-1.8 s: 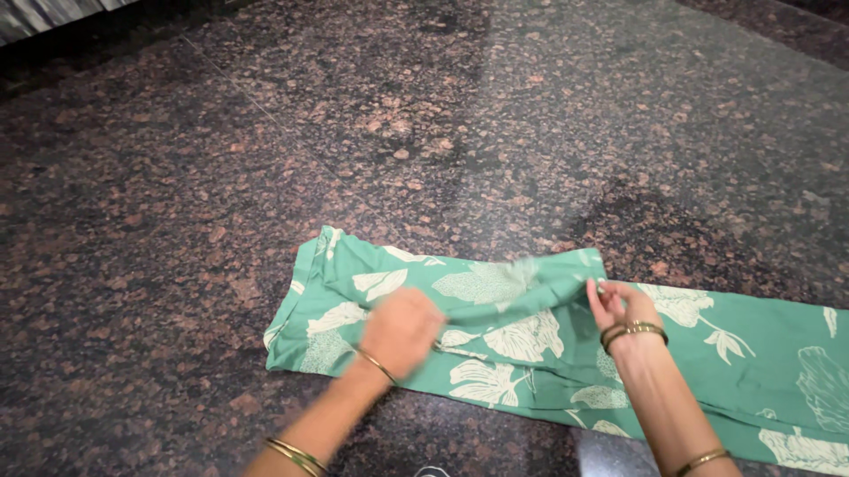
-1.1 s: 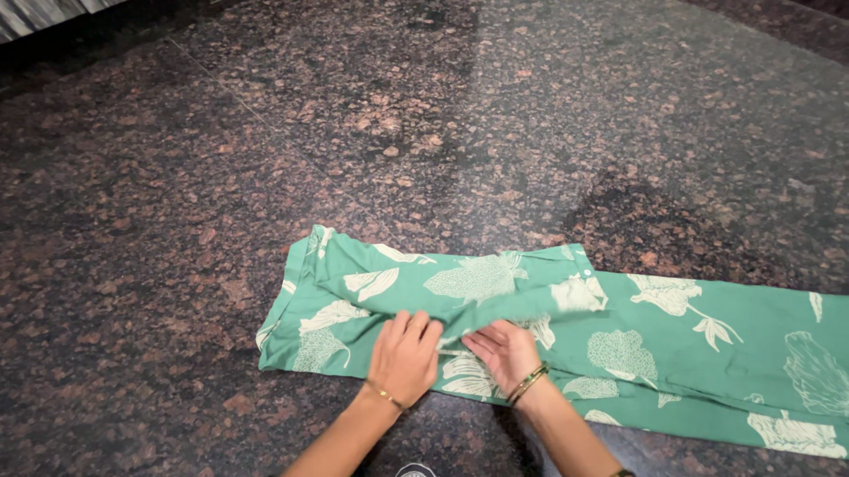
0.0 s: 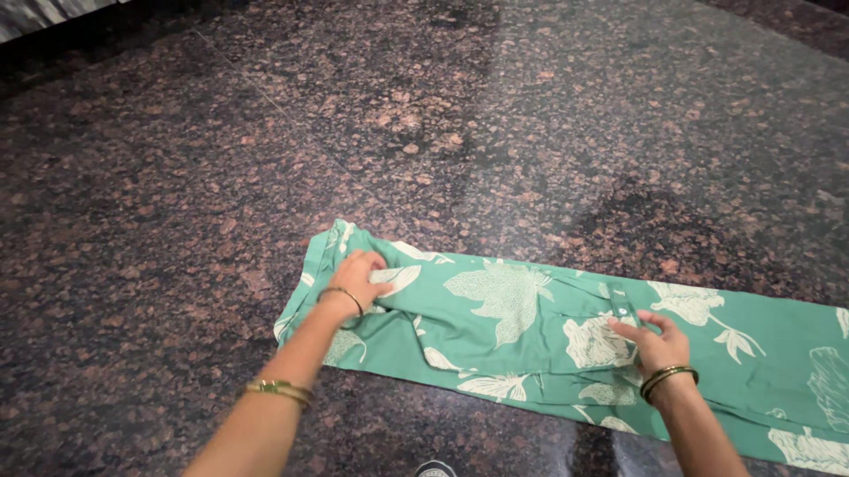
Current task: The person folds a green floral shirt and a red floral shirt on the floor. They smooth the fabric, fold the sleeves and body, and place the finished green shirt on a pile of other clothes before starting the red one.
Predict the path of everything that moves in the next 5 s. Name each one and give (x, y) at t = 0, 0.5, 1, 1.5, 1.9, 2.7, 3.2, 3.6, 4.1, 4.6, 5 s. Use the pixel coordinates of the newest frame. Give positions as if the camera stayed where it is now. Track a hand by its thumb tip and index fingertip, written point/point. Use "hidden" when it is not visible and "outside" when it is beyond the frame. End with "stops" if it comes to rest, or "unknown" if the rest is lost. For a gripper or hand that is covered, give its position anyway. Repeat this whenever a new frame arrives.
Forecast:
green floral shirt: (564, 342) (559, 338) (569, 339) (607, 348) (622, 350) (636, 354) (576, 344) (582, 345) (500, 332) (483, 330) (494, 333)
left hand: (387, 287)/(379, 270) (372, 274)/(362, 268) (366, 248)/(372, 231) (454, 359)/(452, 290) (485, 364)/(482, 297) (689, 370)/(675, 323) (682, 415)/(696, 363) (678, 380)/(670, 347) (480, 275)/(528, 300) (492, 321)/(488, 324) (486, 317)/(492, 326)
right hand: (614, 325)/(638, 315) (637, 341)/(629, 313) (630, 347)/(628, 318) (644, 353)/(644, 319) (557, 324)/(593, 289) (795, 389)/outside outside outside (523, 371)/(541, 335) (576, 373)/(574, 356) (517, 370)/(525, 337)

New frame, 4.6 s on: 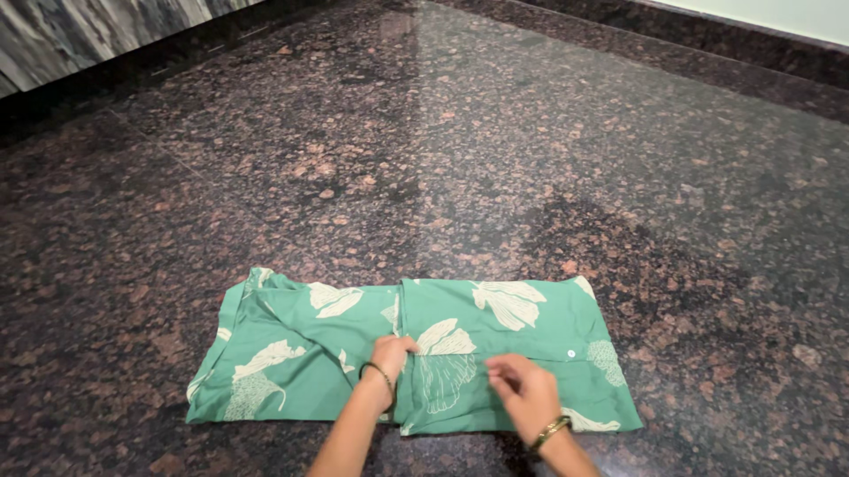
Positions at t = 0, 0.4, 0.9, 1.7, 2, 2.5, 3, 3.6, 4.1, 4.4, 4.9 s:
green floral shirt: (411, 355) (415, 354) (416, 353) (411, 349) (406, 354) (404, 352) (536, 355) (464, 346) (453, 348) (456, 338) (509, 277)
left hand: (418, 344)/(416, 348) (408, 341)/(417, 348) (407, 337)/(411, 343) (406, 334)/(381, 307) (409, 336)/(411, 314) (403, 341)/(396, 330) (381, 331)/(379, 320) (402, 329)/(399, 321) (362, 344)/(351, 315) (406, 320)/(429, 345) (402, 241)/(463, 256)
right hand: (496, 380)/(492, 363) (435, 386)/(439, 352) (433, 364)/(429, 356) (576, 359)/(597, 342) (598, 343)/(629, 344) (570, 348)/(599, 349) (669, 304)/(676, 303) (450, 363)/(461, 352) (537, 348)/(546, 352) (520, 330)/(510, 318) (530, 377)/(502, 352)

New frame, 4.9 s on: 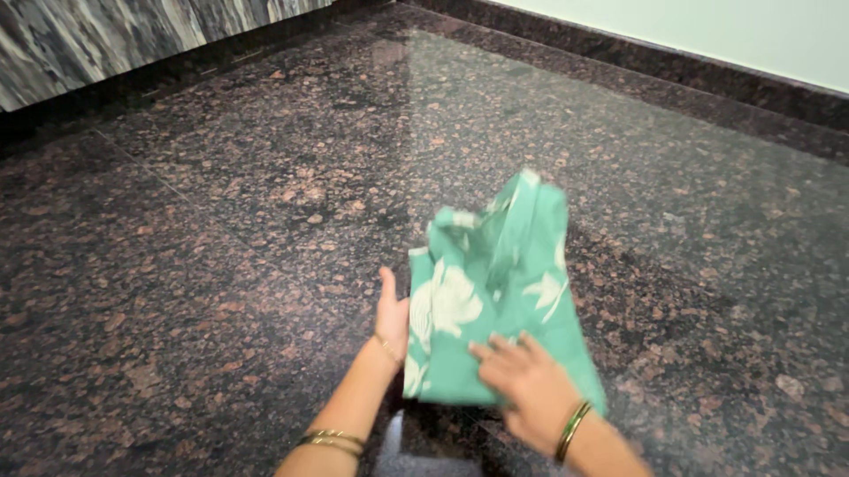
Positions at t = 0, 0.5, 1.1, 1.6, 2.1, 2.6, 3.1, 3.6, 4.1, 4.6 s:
green floral shirt: (497, 305) (483, 378) (476, 383) (482, 384) (481, 383) (481, 386) (477, 386) (474, 388) (477, 417) outside
left hand: (390, 268)/(452, 282) (436, 372)/(418, 373) (405, 341)/(417, 348) (419, 321)/(410, 313) (429, 394)/(419, 387) (384, 408)/(383, 421) (414, 435)/(396, 423) (445, 421)/(440, 413) outside/(442, 450) outside/(466, 461)
right hand: (519, 409)/(491, 383) (538, 393)/(547, 380) (531, 359)/(540, 357) (536, 322)/(546, 325) (550, 392)/(565, 383) (559, 423)/(570, 423) (532, 439)/(555, 424) (512, 416)/(514, 419) (525, 475)/(514, 451) (526, 461)/(541, 432)

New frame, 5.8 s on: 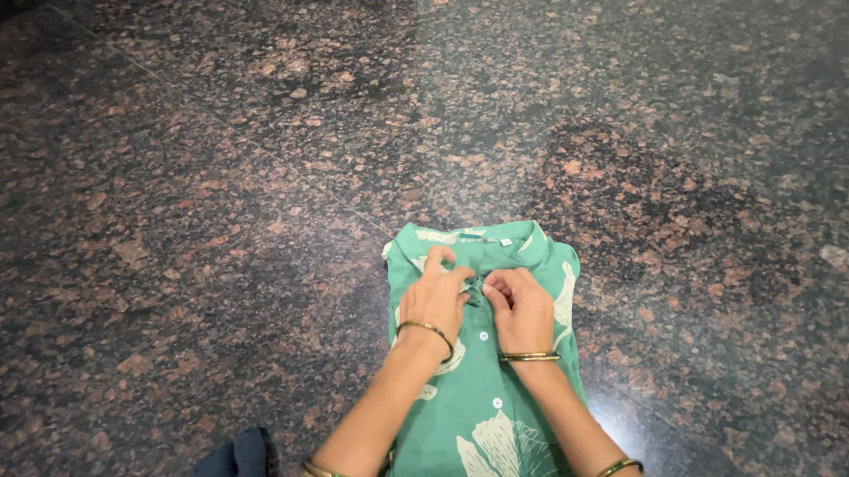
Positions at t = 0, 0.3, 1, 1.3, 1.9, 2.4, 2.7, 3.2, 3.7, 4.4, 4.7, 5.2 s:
left hand: (464, 296)/(469, 277) (473, 290)/(475, 281) stops

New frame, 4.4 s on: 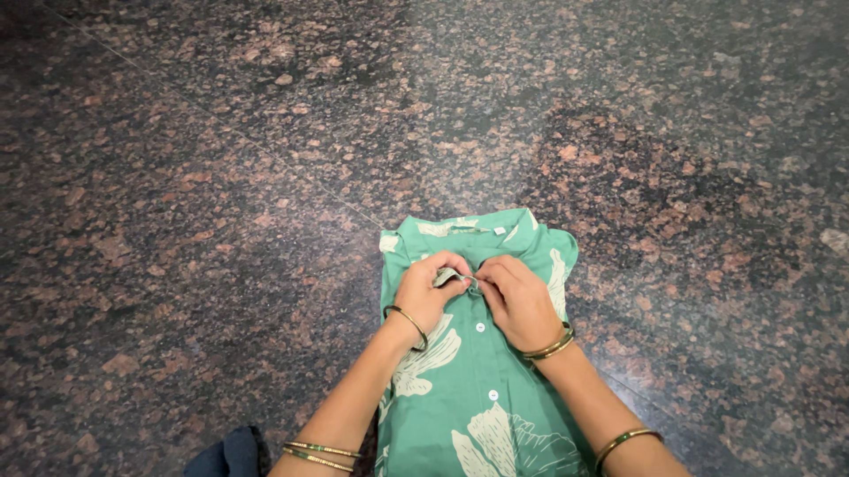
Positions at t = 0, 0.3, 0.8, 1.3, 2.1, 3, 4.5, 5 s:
left hand: (466, 283)/(464, 276) (465, 281)/(464, 275) (469, 285)/(466, 275) (474, 279)/(427, 275) (463, 282)/(466, 280) (465, 281)/(468, 284) (466, 283)/(465, 290) (462, 285)/(460, 288)

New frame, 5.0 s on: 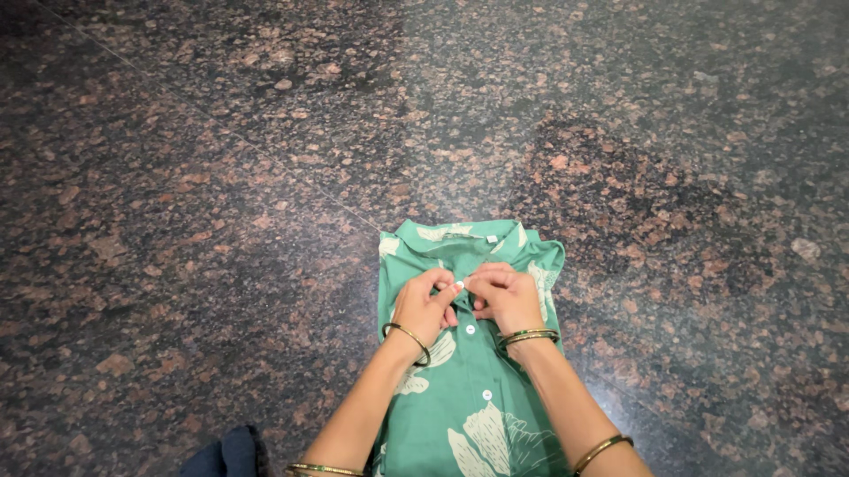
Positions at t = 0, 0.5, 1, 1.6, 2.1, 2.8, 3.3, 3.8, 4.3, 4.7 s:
left hand: (458, 286)/(457, 290) (425, 267)/(434, 227) (416, 301)/(434, 291) (468, 290)/(458, 277) (468, 279)/(448, 246) (400, 319)/(360, 314) (419, 375)/(395, 351) (547, 373)/(533, 295) (546, 375)/(547, 312) (547, 379)/(541, 325)
right hand: (472, 284)/(470, 284) (495, 275)/(496, 246) (517, 286)/(498, 280) (478, 299)/(489, 297) (464, 328)/(485, 314) (567, 314)/(575, 308) (560, 306)/(573, 305) (534, 235)/(540, 239) (532, 230)/(532, 224) (525, 248)/(524, 230)

